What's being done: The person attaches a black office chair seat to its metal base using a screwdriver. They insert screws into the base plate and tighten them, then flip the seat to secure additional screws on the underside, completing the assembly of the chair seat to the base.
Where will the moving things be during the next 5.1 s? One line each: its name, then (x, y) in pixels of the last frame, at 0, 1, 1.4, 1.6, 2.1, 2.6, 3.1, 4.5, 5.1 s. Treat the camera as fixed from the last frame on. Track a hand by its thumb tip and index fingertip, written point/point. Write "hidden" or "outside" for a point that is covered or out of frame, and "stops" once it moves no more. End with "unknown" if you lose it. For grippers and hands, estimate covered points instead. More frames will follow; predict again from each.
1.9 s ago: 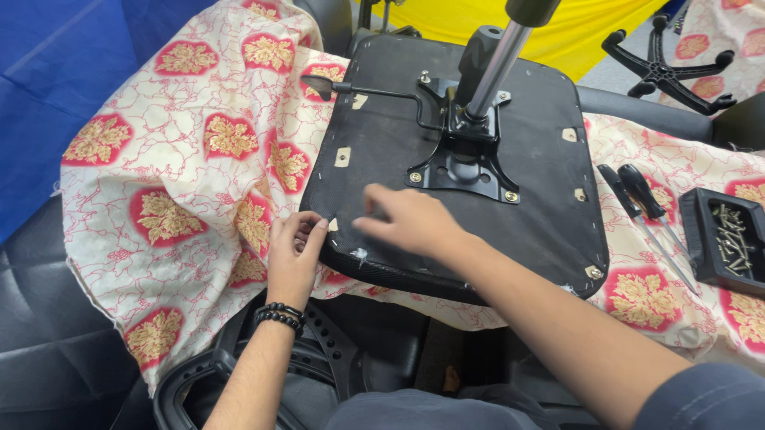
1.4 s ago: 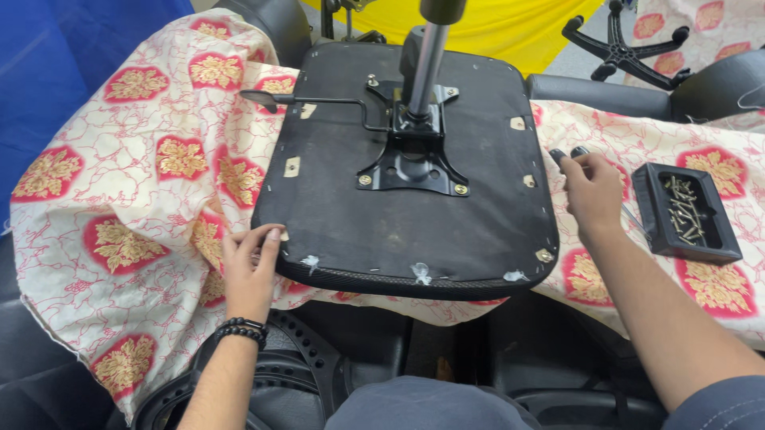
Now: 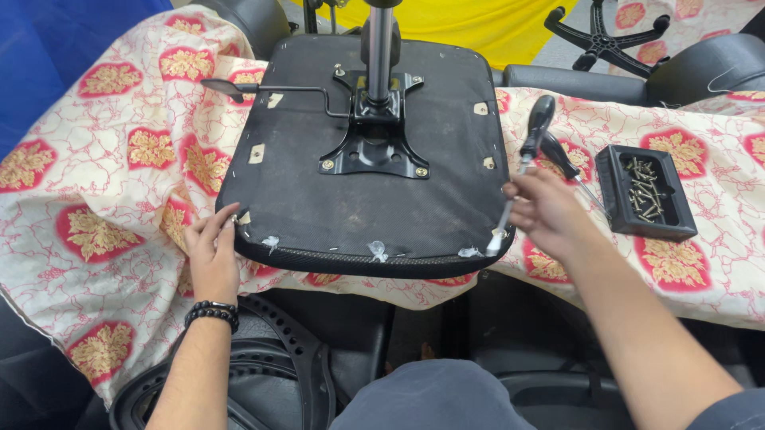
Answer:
large black-handled screwdriver: (527, 155) (205, 112) (183, 111) (174, 110) (163, 110) (144, 114) (153, 108) (156, 107) (146, 114)
left hand: (230, 223)/(235, 206) (236, 218)/(231, 207) (236, 219)/(234, 206) (237, 218)/(235, 207) (238, 217)/(236, 206) (235, 213)/(226, 208) (235, 209)/(229, 205) (228, 210)/(218, 204) (230, 209)/(225, 205)
right hand: (517, 175)/(521, 175) (245, 147)/(246, 142) (232, 147)/(231, 141) (230, 150)/(227, 141) (221, 151)/(220, 140) (204, 164)/(200, 139) (197, 164)/(206, 159) (197, 179)/(210, 167) (195, 183)/(210, 175)

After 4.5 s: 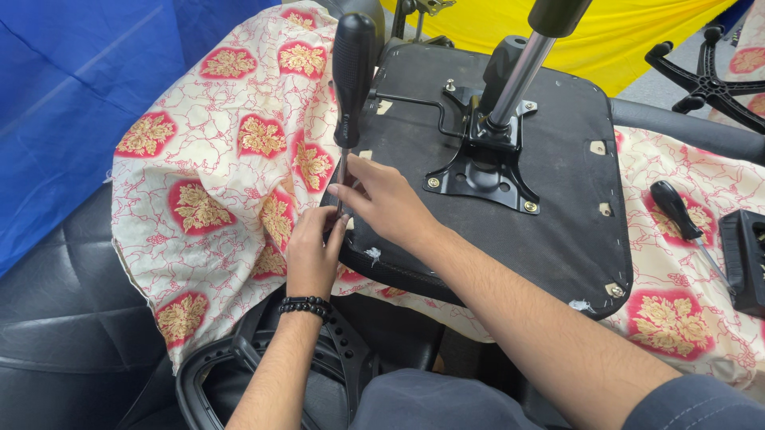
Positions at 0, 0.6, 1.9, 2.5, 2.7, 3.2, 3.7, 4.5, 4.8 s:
large black-handled screwdriver: (348, 129) (338, 136) (334, 138) (339, 136) (339, 139) (353, 133) (354, 131) (341, 132) (351, 133)

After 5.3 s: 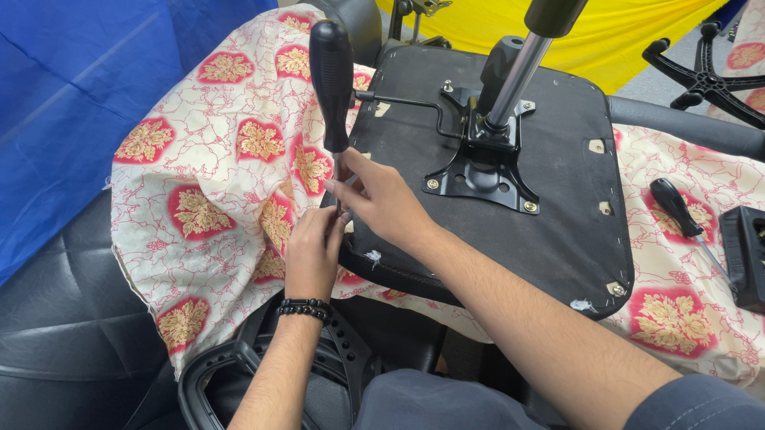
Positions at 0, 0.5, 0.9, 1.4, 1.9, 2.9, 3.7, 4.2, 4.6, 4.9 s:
large black-handled screwdriver: (336, 135) (338, 141) (342, 141) (353, 141) (349, 142) (342, 150) stops
right hand: (329, 185)/(340, 176) (330, 185)/(327, 151) (332, 184)/(332, 160) (336, 184)/(341, 172) (335, 185)/(337, 163) (335, 183)/(328, 173) (324, 188)/(329, 170) (328, 192)/(327, 160) (331, 190)/(336, 171) (332, 189)/(324, 173)

